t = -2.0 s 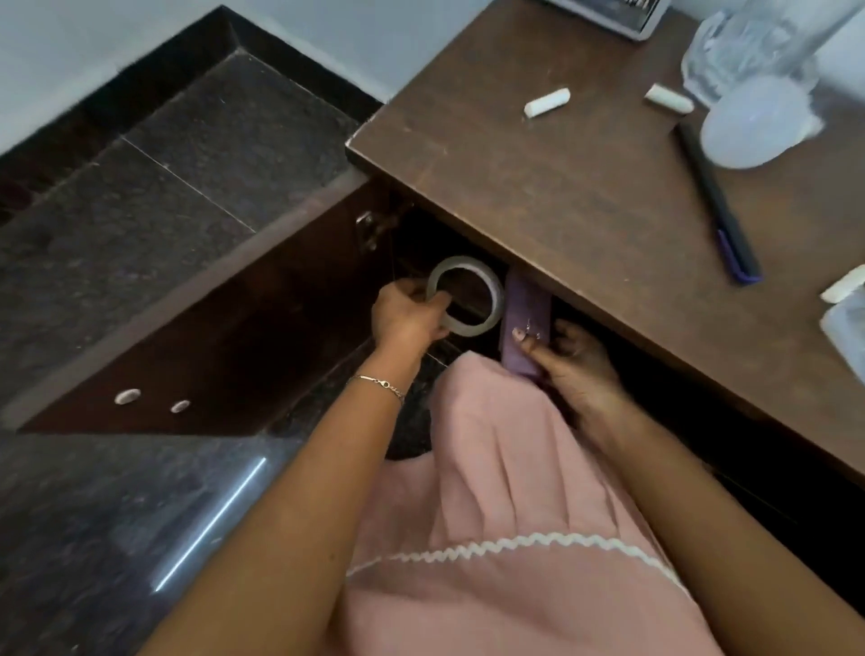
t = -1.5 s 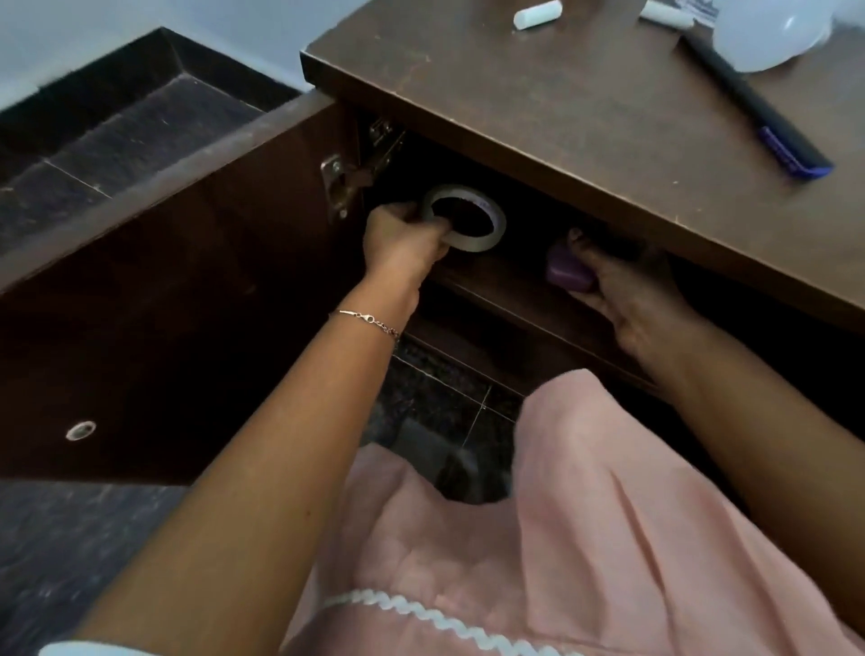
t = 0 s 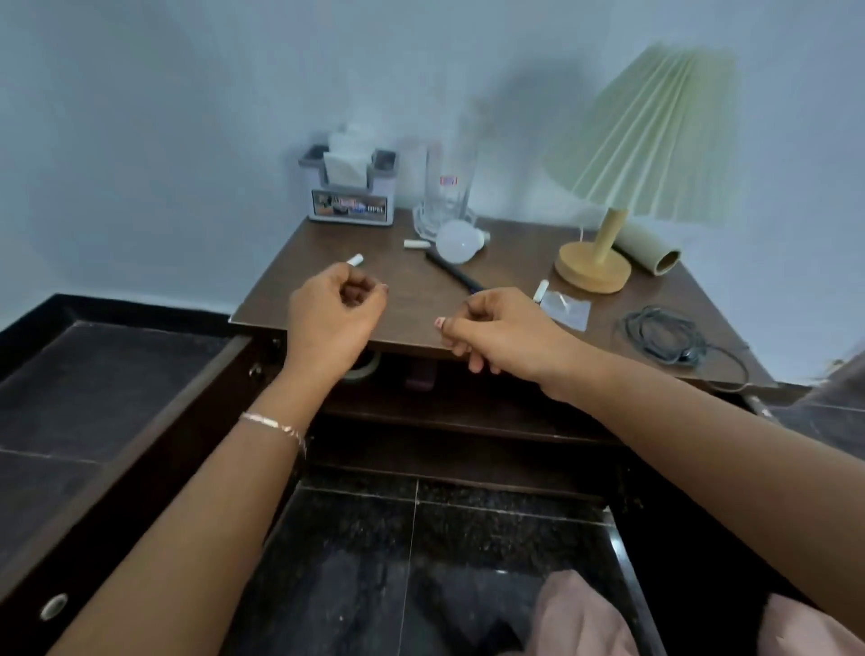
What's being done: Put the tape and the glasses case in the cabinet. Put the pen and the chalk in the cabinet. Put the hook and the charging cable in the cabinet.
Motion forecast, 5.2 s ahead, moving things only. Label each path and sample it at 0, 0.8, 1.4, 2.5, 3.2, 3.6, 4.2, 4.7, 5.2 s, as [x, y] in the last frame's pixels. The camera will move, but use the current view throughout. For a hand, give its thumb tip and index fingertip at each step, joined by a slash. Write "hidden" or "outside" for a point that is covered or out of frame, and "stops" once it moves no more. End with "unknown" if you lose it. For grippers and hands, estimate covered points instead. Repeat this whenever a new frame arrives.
black pen with blue clip: [454, 272] [456, 272] [467, 391] hidden hidden hidden hidden hidden hidden
white chalk piece: [354, 260] [354, 263] [405, 377] hidden [472, 373] stops
white chalk piece: [541, 291] [541, 291] [541, 291] [541, 291] [541, 291] [541, 291] [541, 291] [528, 276] [494, 287]
left hand: [385, 285]/[379, 288] [347, 258]/[344, 256] [403, 382]/[403, 376] [463, 373]/[452, 366] [461, 383]/[461, 372] [472, 338]/[470, 334] [526, 303]/[533, 260] [534, 286]/[533, 251] [490, 302]/[490, 270]
right hand: [437, 320]/[447, 343] [472, 283]/[486, 285] [496, 419]/[498, 404] [524, 375]/[533, 374] [511, 397]/[511, 390] [535, 358]/[532, 348] [552, 308]/[580, 275] [553, 308]/[566, 298] [596, 341]/[594, 296]

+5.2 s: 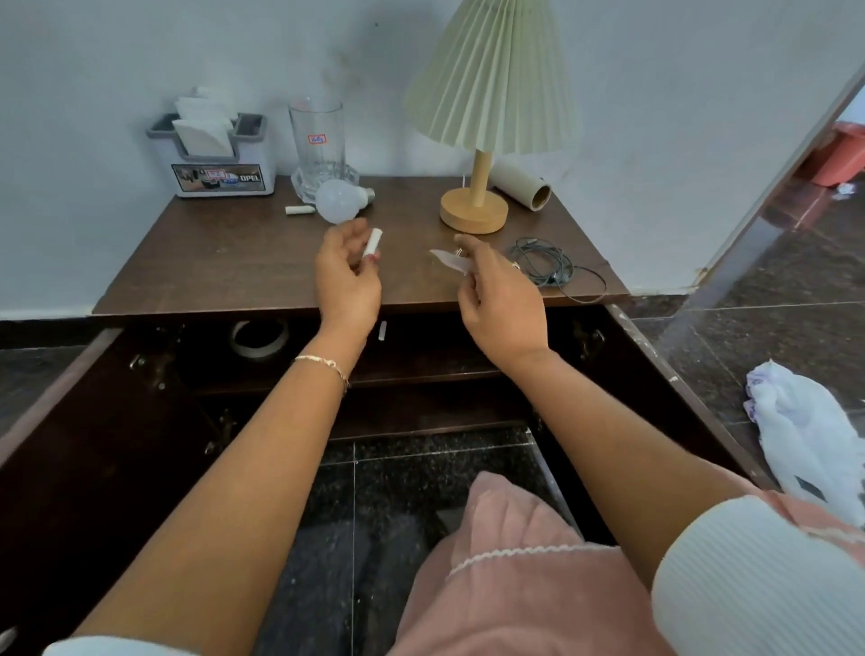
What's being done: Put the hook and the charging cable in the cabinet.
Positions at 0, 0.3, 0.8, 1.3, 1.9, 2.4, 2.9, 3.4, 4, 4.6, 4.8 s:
white chalk piece: [373, 242] [384, 339] [420, 368] [451, 323] [452, 313] stops
clear adhesive hook: [451, 260] [450, 358] [486, 349] [496, 328] hidden hidden [497, 325] stops
coiled gray charging cable: [542, 262] [542, 262] [542, 262] [542, 262] [542, 262] [542, 262] [530, 263] [511, 269] [501, 261] [450, 244] [420, 253]
left hand: [371, 258]/[366, 226] [383, 353]/[379, 329] [424, 370]/[418, 362] [449, 321]/[445, 317] [447, 334]/[447, 320] [500, 308]/[488, 310] [479, 256]/[479, 256] [466, 245]/[472, 247] [495, 234]/[465, 217] [462, 236]/[468, 236] [418, 243]/[425, 242]
right hand: [467, 278]/[459, 237] [476, 375]/[459, 340] [501, 358]/[497, 337] [501, 341]/[507, 324] [478, 356]/[480, 325] [523, 276]/[526, 250] [518, 251]/[571, 253] [528, 249]/[537, 232] [508, 234]/[499, 223] [450, 212]/[438, 200] [420, 219]/[410, 214]

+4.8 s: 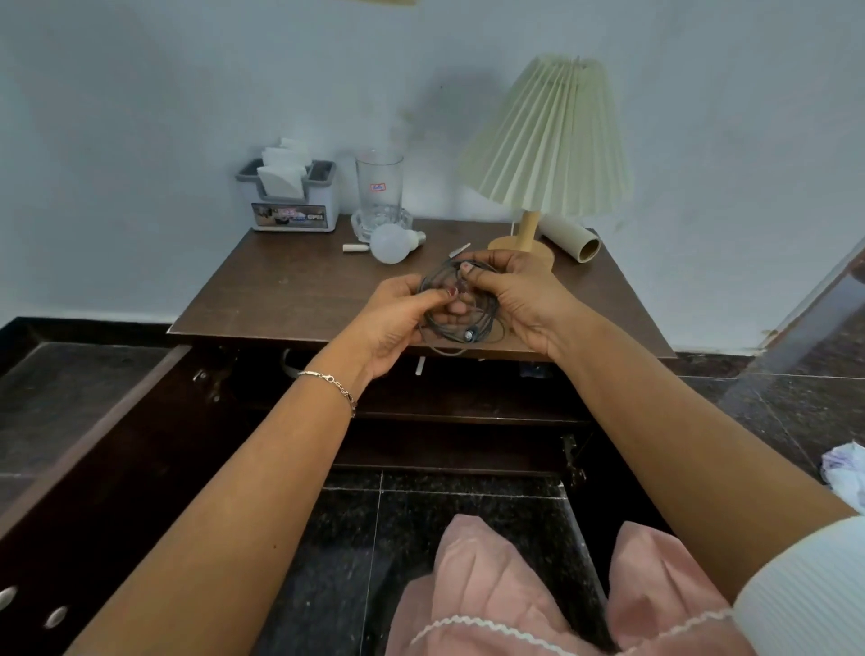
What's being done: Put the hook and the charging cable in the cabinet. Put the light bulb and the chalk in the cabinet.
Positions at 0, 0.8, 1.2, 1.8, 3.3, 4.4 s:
coiled gray charging cable: [458, 303] [271, 396] [271, 446] [329, 449] [324, 434] [324, 434]
left hand: [457, 295]/[464, 293] [244, 369]/[259, 359] [241, 433]/[298, 445] [325, 451]/[326, 450] [293, 467]/[282, 441] [344, 308]/[334, 281]
right hand: [461, 271]/[452, 266] [290, 361]/[281, 388] [298, 417]/[280, 434] [341, 436]/[335, 443] [332, 447]/[333, 445] [373, 292]/[391, 258]

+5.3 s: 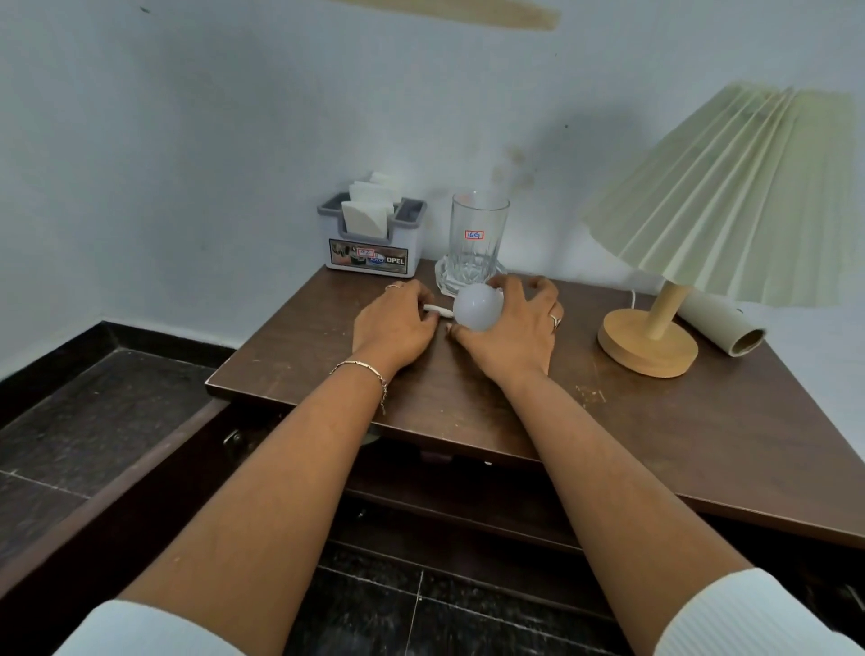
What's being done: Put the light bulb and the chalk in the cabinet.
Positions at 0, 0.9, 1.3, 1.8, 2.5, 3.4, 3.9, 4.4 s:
white chalk piece: [438, 310] [327, 433] [262, 605] [348, 601] [424, 540] [440, 509] stops
white light bulb: [477, 306] [391, 470] outside [441, 590] [492, 550] [491, 532] [493, 533] [500, 539]
left hand: [434, 306]/[431, 293] [320, 431]/[338, 418] [271, 594]/[286, 586] [353, 609]/[345, 589] [426, 535]/[416, 536] [445, 496]/[437, 508] [440, 516]/[434, 510] [440, 520]/[433, 514]
right hand: [451, 323]/[496, 282] [356, 486]/[421, 422] outside/[367, 612] [423, 583]/[462, 569] [473, 549]/[509, 535] [477, 534]/[513, 513] [470, 542]/[516, 519] [471, 544]/[526, 524]

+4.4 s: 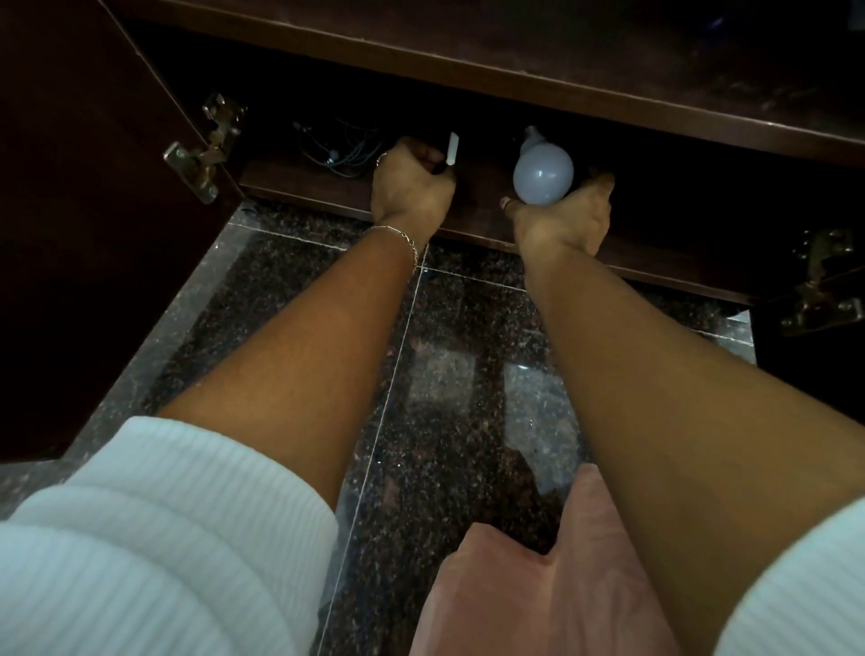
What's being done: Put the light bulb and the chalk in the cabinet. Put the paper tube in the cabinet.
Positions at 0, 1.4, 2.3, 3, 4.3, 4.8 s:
left hand: [454, 170]/[445, 161] outside unknown
right hand: [502, 193]/[592, 166] outside unknown

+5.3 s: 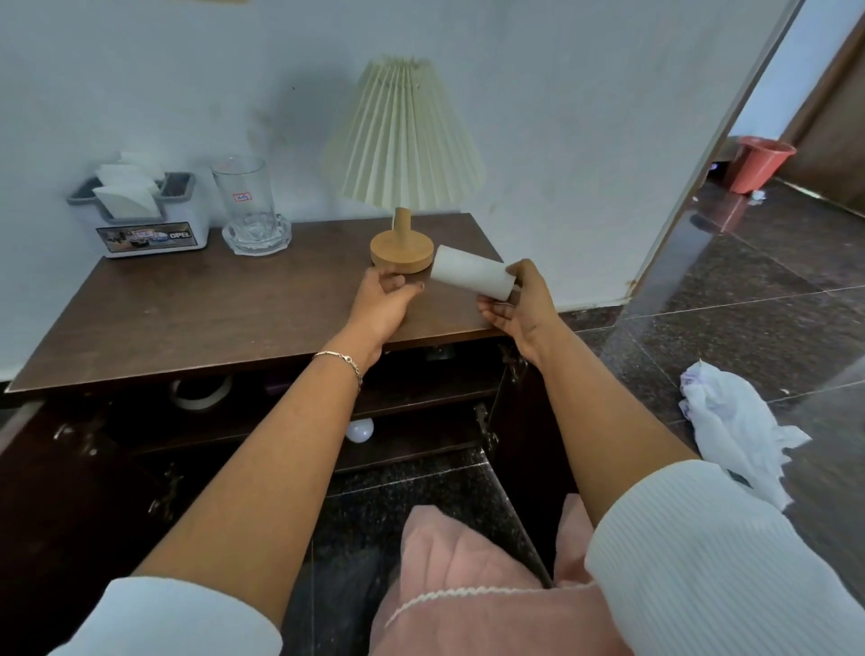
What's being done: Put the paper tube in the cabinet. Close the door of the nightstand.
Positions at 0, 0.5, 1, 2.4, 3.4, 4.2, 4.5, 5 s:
white paper tube: [473, 272] [306, 410] [230, 521] [412, 411] [405, 418] [314, 483] stops
dark wooden cabinet door: [68, 521] [68, 521] [68, 521] [68, 521] [68, 521] [68, 521] [68, 521] [144, 551]
left hand: [422, 281]/[401, 268] [281, 375]/[302, 381] [195, 477]/[217, 489] [398, 478]/[396, 444] [385, 472]/[383, 443] [6, 534]/outside outside outside
right hand: [506, 271]/[489, 280] [344, 382]/[334, 393] [272, 508]/[276, 496] [408, 408]/[430, 412] [405, 420]/[409, 425] [50, 492]/[35, 490] outside outside

